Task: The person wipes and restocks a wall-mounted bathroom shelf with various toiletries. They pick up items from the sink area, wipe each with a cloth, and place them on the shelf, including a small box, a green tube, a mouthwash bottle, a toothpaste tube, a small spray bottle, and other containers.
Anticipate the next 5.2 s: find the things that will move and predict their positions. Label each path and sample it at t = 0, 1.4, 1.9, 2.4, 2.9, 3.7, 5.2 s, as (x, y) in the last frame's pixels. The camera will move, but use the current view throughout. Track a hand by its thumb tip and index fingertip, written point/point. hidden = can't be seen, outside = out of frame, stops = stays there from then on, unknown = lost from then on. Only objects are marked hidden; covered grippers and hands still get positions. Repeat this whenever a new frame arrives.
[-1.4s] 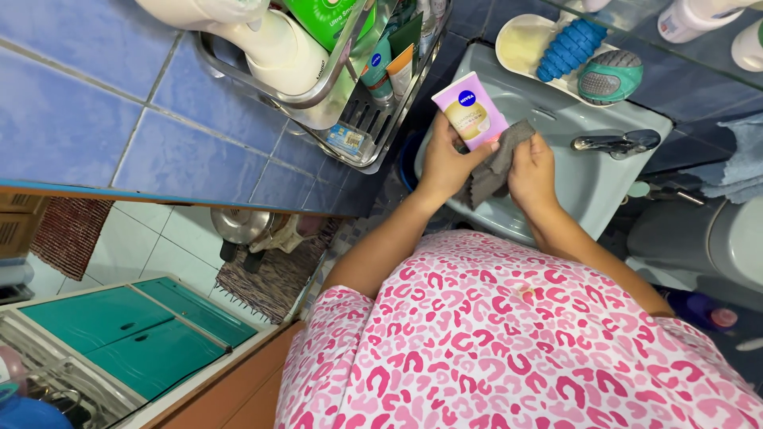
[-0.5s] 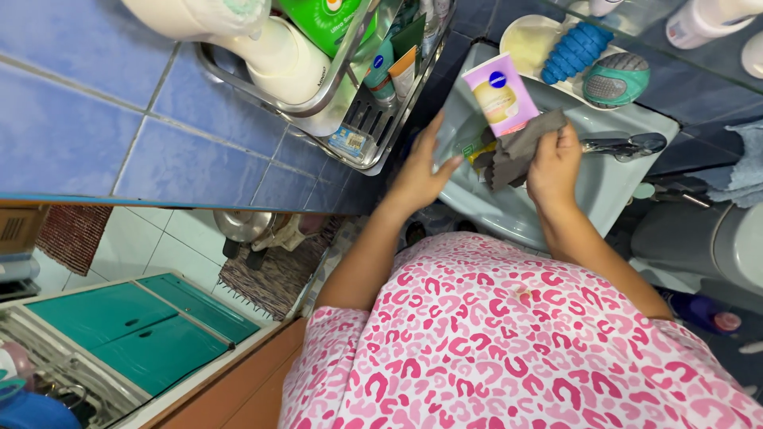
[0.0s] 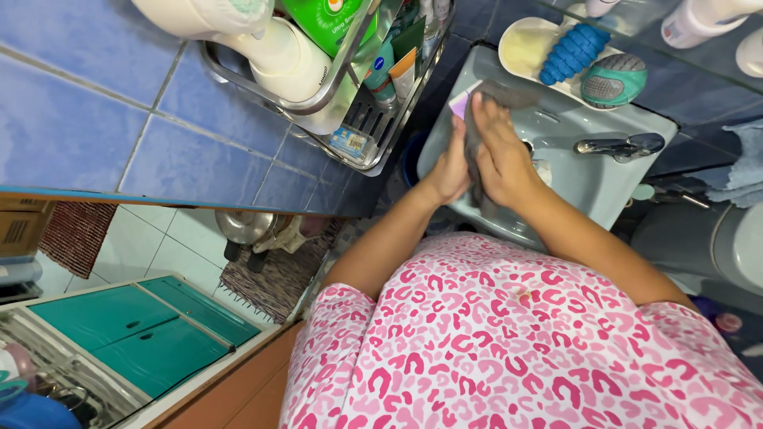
pink-lilac Nivea tube: (467, 110) (440, 130) (441, 122) (460, 138) (387, 100) stops
grey cloth: (495, 131) (492, 137) (465, 180) (471, 183) (475, 174) (509, 162) (581, 160)
left hand: (453, 119)/(492, 106) (411, 109)/(445, 91) (423, 113)/(427, 87) (443, 139)/(446, 119) (371, 106)/(367, 98) (393, 115)/(359, 97) (498, 144)/(496, 146)
right hand: (482, 150)/(479, 102) (510, 114)/(498, 100) (487, 133)/(470, 127) (497, 126)/(477, 136) (499, 130)/(478, 135) (545, 119)/(521, 122) (592, 151)/(597, 143)

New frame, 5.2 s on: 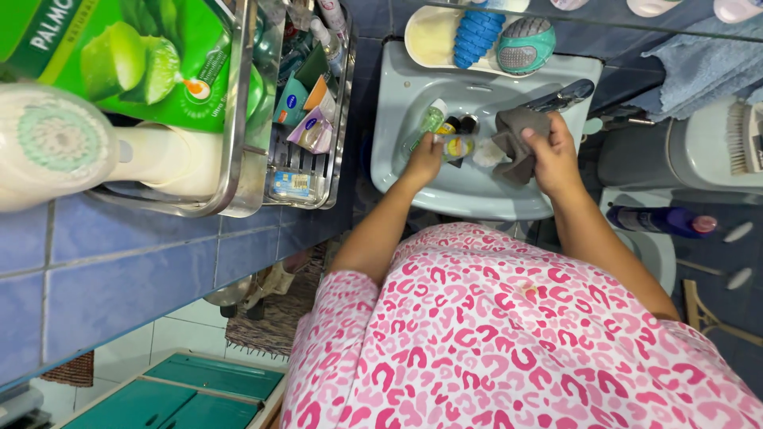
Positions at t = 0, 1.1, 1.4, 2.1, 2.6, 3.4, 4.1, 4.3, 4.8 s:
grey cloth: (520, 143) (424, 134) (418, 156) (450, 157) (409, 190) (392, 192) (393, 167) (393, 216) (402, 206)
holographic yellow and silver tube: (454, 147) (397, 158) (394, 159) (406, 152) (398, 150) (391, 180) (402, 196) (383, 179) (380, 169)
left hand: (441, 142)/(440, 143) (370, 161)/(389, 145) (369, 157)/(387, 146) (363, 157)/(353, 144) (381, 162)/(415, 142) (370, 173)/(393, 154) (375, 175)/(403, 164) (357, 172)/(393, 163) (353, 161)/(387, 150)
right hand: (526, 132)/(529, 122) (417, 149)/(415, 125) (402, 182)/(402, 168) (429, 164)/(449, 137) (410, 186)/(400, 167) (409, 197)/(396, 186) (406, 177)/(399, 167) (407, 220)/(398, 213) (418, 214)/(416, 205)

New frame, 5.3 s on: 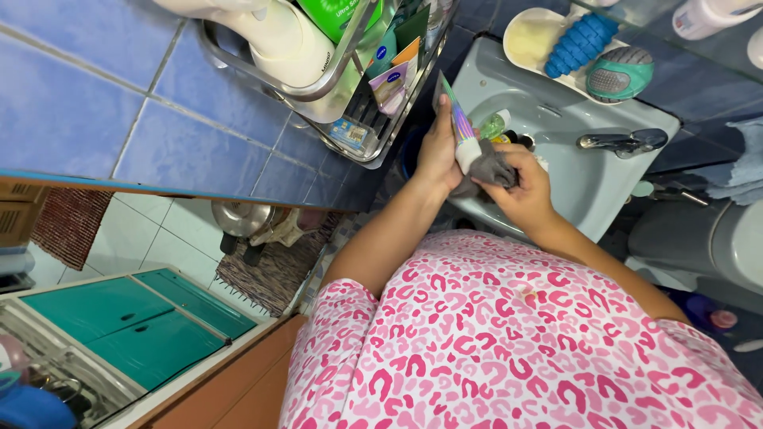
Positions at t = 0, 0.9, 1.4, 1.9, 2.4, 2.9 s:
grey cloth: (490, 169) (488, 151) (487, 132) (466, 143) (473, 151) (483, 148)
holographic yellow and silver tube: (460, 125) (449, 115) (437, 129) (398, 112) (364, 98) (370, 95)
left hand: (441, 99)/(465, 106) (440, 109)/(450, 101) (435, 132)/(434, 119) (361, 111)/(349, 97) (353, 95)/(355, 86) (382, 117)/(349, 100)
right hand: (480, 180)/(501, 162) (486, 164)/(499, 147) (486, 134)/(497, 122) (469, 144)/(480, 132) (476, 152)/(488, 141) (493, 142)/(506, 131)

